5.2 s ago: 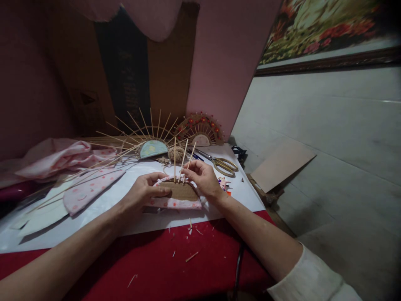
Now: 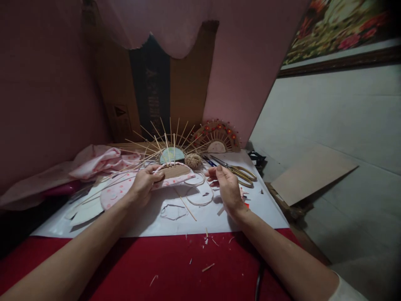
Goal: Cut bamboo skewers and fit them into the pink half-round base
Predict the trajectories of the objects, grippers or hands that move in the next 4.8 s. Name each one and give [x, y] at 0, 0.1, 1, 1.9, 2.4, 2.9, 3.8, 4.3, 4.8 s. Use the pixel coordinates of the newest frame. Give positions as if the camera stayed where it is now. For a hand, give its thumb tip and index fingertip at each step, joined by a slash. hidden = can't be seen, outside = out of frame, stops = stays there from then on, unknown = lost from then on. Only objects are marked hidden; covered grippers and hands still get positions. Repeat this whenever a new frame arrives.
short bamboo skewer: [185, 205] [185, 205] [183, 204] [190, 186] [203, 170] [202, 173] [209, 168] [209, 169] [200, 188]
long bamboo skewer: hidden hidden hidden [84, 186] [178, 208] [191, 212] [181, 215] stops
left hand: [168, 175]/[166, 169] [166, 175]/[164, 167] [163, 176]/[161, 169] [123, 169]/[116, 170] [191, 189]/[187, 195] [201, 203]/[195, 207] [192, 192]/[193, 190] [192, 194]/[194, 191] [196, 196]/[195, 199]
right hand: [218, 164]/[210, 171] [218, 164]/[209, 171] [205, 213]/[194, 211] [196, 194]/[193, 197] [199, 176]/[203, 182] [198, 178]/[201, 184] [204, 172]/[207, 176] [206, 170]/[206, 176] [211, 181]/[199, 175]

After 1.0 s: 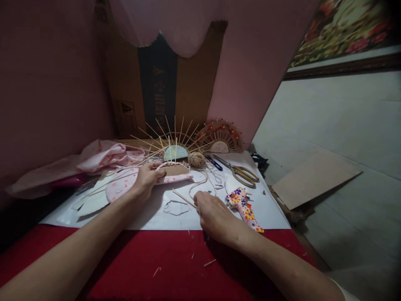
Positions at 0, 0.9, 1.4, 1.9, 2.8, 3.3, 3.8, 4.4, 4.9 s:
short bamboo skewer: [186, 201] [195, 183] [209, 167] [207, 170] [214, 165] [214, 166] [204, 185] [205, 173] [210, 181]
long bamboo skewer: hidden [92, 178] [183, 202] [196, 207] [185, 209] [184, 210] [186, 212] [189, 207] [195, 212]
left hand: [168, 171]/[166, 165] [129, 163]/[123, 164] [197, 185]/[192, 190] [206, 199]/[199, 202] [197, 188]/[198, 186] [196, 190]/[199, 188] [201, 191]/[200, 195] [204, 192]/[199, 201] [207, 202]/[208, 207]
right hand: [208, 210]/[197, 207] [200, 190]/[197, 194] [205, 172]/[207, 178] [203, 174]/[205, 180] [209, 168]/[211, 173] [212, 167]/[211, 173] [216, 178]/[204, 172] [208, 169]/[206, 178] [210, 167]/[205, 180]

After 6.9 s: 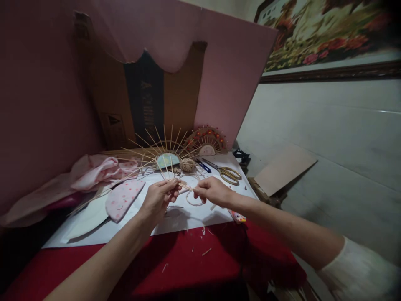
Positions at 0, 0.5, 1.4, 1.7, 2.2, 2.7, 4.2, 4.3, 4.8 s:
short bamboo skewer: [185, 190] [189, 185] [189, 181] [188, 181] [188, 181] [187, 181] [186, 187] [183, 190] [172, 194]
long bamboo skewer: [202, 189] [204, 186] [201, 183] [201, 183] [200, 183] [200, 183] [215, 179] [215, 177] [190, 167]
left hand: [181, 181]/[183, 183] [184, 182]/[185, 183] [182, 178]/[182, 180] [181, 178]/[183, 180] [180, 176]/[181, 181] [180, 177]/[181, 181] [177, 179]/[180, 179] [182, 183]/[184, 182] [186, 187]/[184, 194]
right hand: [192, 190]/[195, 200] [201, 187]/[204, 194] [197, 183]/[199, 191] [197, 183]/[198, 191] [196, 182]/[197, 190] [197, 183]/[197, 191] [201, 183]/[203, 189] [201, 186]/[201, 191] [182, 172]/[182, 172]

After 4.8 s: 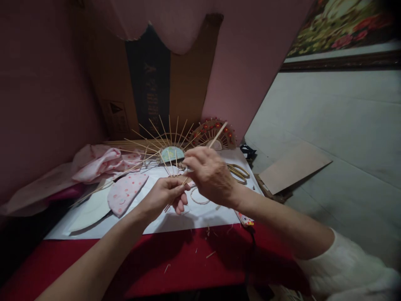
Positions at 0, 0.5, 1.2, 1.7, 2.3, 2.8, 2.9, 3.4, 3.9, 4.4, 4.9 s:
short bamboo skewer: [177, 193] [179, 196] [177, 195] [181, 179] [172, 172] [170, 167] [170, 168] hidden hidden hidden hidden
long bamboo skewer: [197, 165] [190, 164] [190, 164] [195, 158] [182, 151] [181, 145] [183, 146] [188, 153] stops
gold-handled scissors: [234, 171] [234, 171] [234, 171] [234, 171] [232, 165] [214, 189] [210, 190] [197, 189] stops
left hand: [191, 187]/[189, 193] [189, 185]/[192, 189] [189, 187]/[190, 187] [187, 179]/[187, 186] [179, 172]/[178, 175] [174, 168]/[175, 175] [175, 169]/[175, 176] [174, 174]/[173, 183] stops
right hand: [188, 171]/[188, 170] [180, 173]/[186, 179] [183, 170]/[188, 174] [184, 169]/[185, 174] [232, 167]/[233, 159] [205, 199]/[207, 191] [196, 196]/[199, 191] [188, 192]/[189, 192] [186, 193]/[186, 192] stops

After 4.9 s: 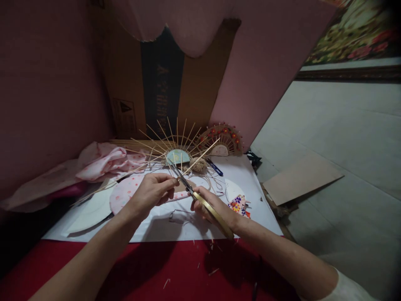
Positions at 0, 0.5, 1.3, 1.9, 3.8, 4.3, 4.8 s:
short bamboo skewer: hidden hidden hidden hidden hidden [113, 129] [105, 101]
long bamboo skewer: [197, 161] [193, 157] [193, 158] hidden hidden [137, 131] [120, 101]
left hand: [180, 181]/[178, 189] [176, 177]/[174, 186] [178, 179]/[172, 188] [168, 169]/[164, 178] [137, 147]/[135, 147] [129, 132]/[129, 133] [122, 102]/[119, 105]
right hand: [192, 202]/[191, 200] [182, 204]/[186, 200] [180, 202]/[185, 200] [192, 194]/[196, 189] unknown

